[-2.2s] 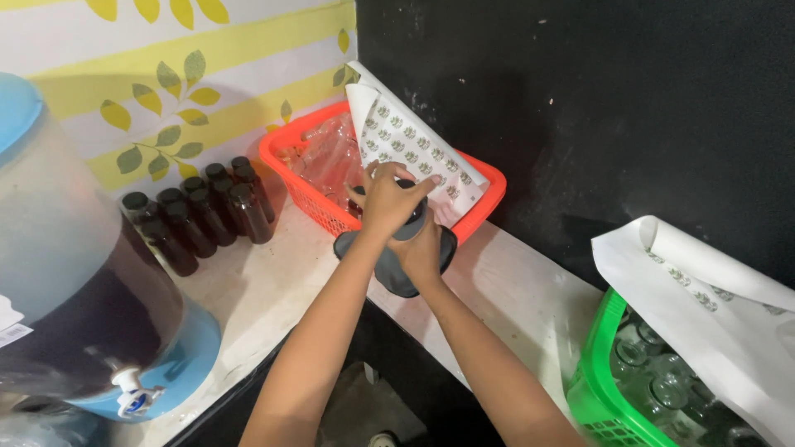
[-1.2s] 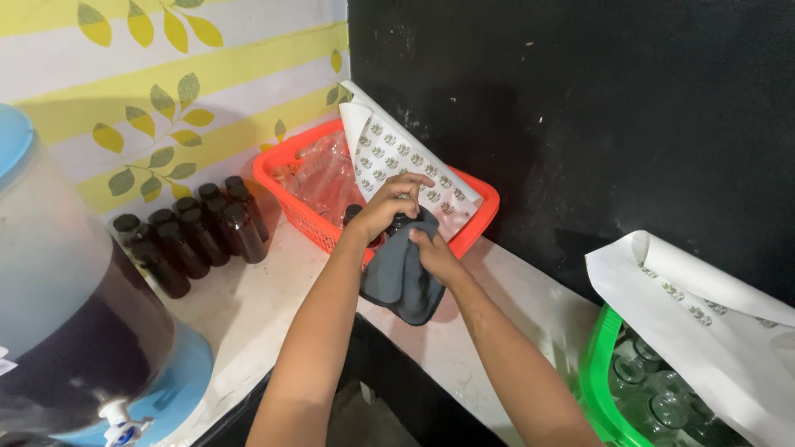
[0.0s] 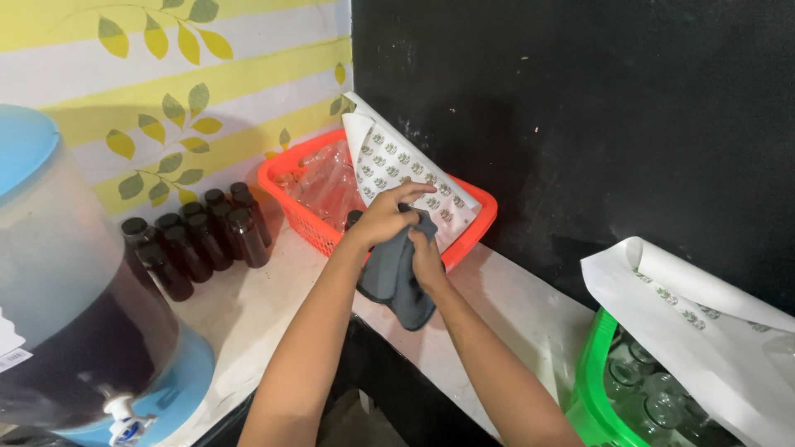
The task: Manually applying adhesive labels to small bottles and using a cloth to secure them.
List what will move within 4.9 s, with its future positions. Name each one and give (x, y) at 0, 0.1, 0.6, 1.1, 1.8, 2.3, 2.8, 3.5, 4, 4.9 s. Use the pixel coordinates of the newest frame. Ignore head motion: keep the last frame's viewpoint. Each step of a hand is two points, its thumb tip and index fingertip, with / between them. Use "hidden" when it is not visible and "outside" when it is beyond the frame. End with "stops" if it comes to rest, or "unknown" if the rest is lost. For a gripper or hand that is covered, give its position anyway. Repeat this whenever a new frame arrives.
dark grey cloth: (400, 273) (399, 274) (397, 268) (398, 265) (399, 266) (399, 279) (391, 297) (394, 278) stops
left hand: (417, 219)/(436, 191) (415, 218)/(438, 191) (415, 210)/(436, 191) (414, 209)/(417, 173) (410, 208)/(424, 186) (409, 184)/(428, 185) (426, 209)/(425, 209) (412, 186)/(420, 201) (414, 180)/(420, 199) (420, 195)/(426, 198)
right hand: (406, 224)/(408, 212) (407, 224)/(411, 212) (412, 217)/(408, 216) (407, 215)/(402, 211) (400, 222)/(399, 213) (378, 249)/(403, 212) (380, 278)/(412, 246) (380, 234)/(406, 202) (382, 251)/(409, 225) (370, 234)/(397, 208)

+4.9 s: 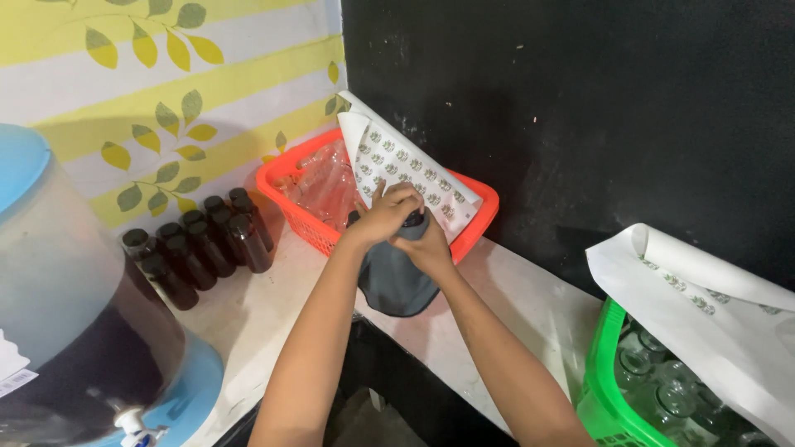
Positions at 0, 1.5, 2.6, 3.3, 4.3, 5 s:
dark grey cloth: (397, 278) (415, 271) (398, 292) (404, 288) (404, 295) (409, 290)
left hand: (424, 196)/(430, 198) (423, 194)/(430, 198) (426, 196)/(424, 202) (436, 217)/(436, 217) (434, 213)/(431, 206) (434, 213)/(434, 208)
right hand: (375, 238)/(401, 210) (426, 212)/(423, 212) (390, 274)/(426, 248) (391, 243)/(423, 219) (395, 278)/(427, 248) (395, 247)/(419, 215)

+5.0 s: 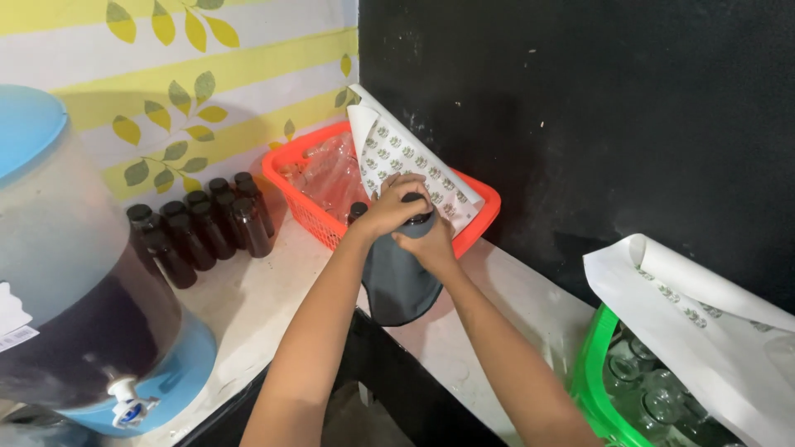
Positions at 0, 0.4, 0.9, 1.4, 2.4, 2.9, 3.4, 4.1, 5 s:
dark grey cloth: (400, 281) (402, 284) (400, 286) (403, 282) (406, 288) (404, 290) (409, 292) (412, 292) (398, 282)
left hand: (429, 206)/(430, 202) (430, 208)/(429, 204) (426, 202)/(430, 201) (428, 207)/(426, 205) (428, 207)/(428, 204) (441, 189)/(433, 199) (432, 200)/(430, 201) stops
right hand: (389, 238)/(415, 208) (390, 256)/(419, 227) (390, 259)/(419, 230) (389, 242)/(417, 219) (392, 245)/(417, 215) (390, 268)/(418, 240) (386, 244)/(420, 209) (393, 241)/(423, 212) (388, 249)/(422, 224)

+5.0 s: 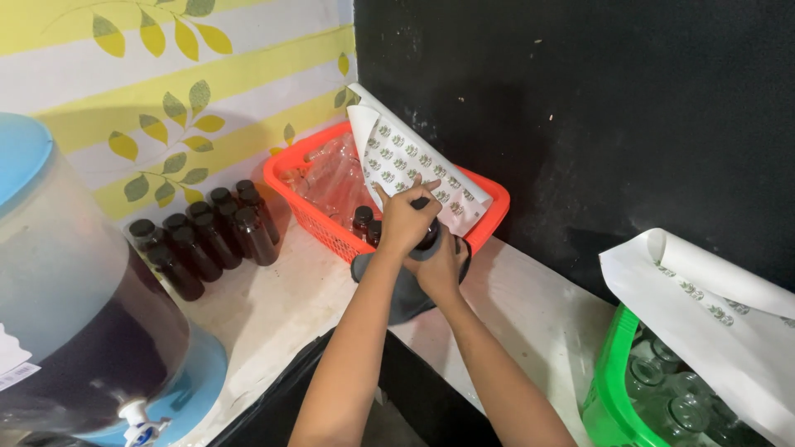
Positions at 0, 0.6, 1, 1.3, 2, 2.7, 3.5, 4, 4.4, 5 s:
dark grey cloth: (407, 288) (421, 302) (411, 288) (423, 301) (415, 295) (416, 300) (412, 293) stops
left hand: (440, 204)/(441, 209) (438, 205)/(440, 207) (436, 206)/(439, 207) (436, 203)/(440, 205) (428, 209)/(430, 211) (430, 208)/(433, 211) (433, 203)/(434, 203) (432, 201)/(432, 167) (434, 205)/(423, 157) (434, 205)/(414, 151)
right hand: (396, 255)/(430, 227) (401, 261)/(434, 227) (392, 242)/(429, 207) (398, 253)/(432, 209) (406, 265)/(429, 227) (404, 266)/(433, 225) (393, 272)/(432, 238) (390, 252)/(425, 219) (400, 265)/(429, 233) (394, 255)/(422, 223)

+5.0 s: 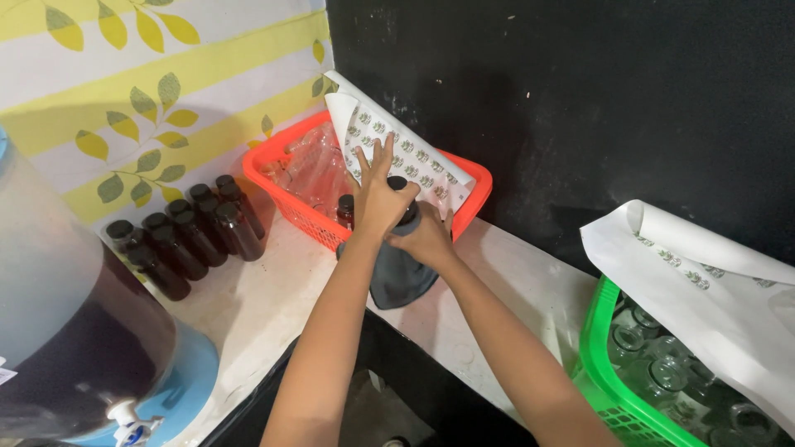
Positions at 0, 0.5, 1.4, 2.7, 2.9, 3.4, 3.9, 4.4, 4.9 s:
left hand: (413, 187)/(390, 133) (417, 194)/(395, 140) (416, 193)/(420, 182) (414, 195)/(421, 172) (415, 193)/(421, 169) (411, 193)/(413, 157) (413, 191)/(411, 153) (411, 192)/(415, 182) (413, 192)/(411, 193)

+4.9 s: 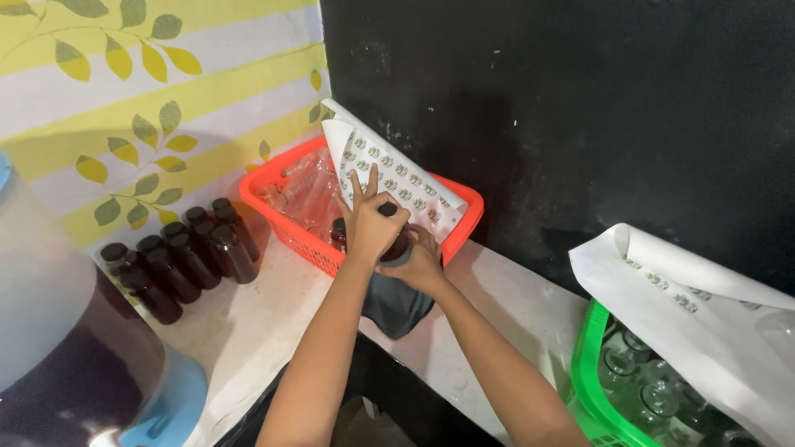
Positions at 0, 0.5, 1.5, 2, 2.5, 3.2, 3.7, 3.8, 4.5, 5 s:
right hand: (373, 271)/(400, 233) (365, 257)/(395, 214) (367, 251)/(402, 216) (373, 275)/(401, 244) (369, 256)/(399, 217) (371, 271)/(401, 233) (369, 259)/(402, 227) (372, 266)/(407, 228) (370, 260)/(401, 221) (374, 271)/(403, 236)

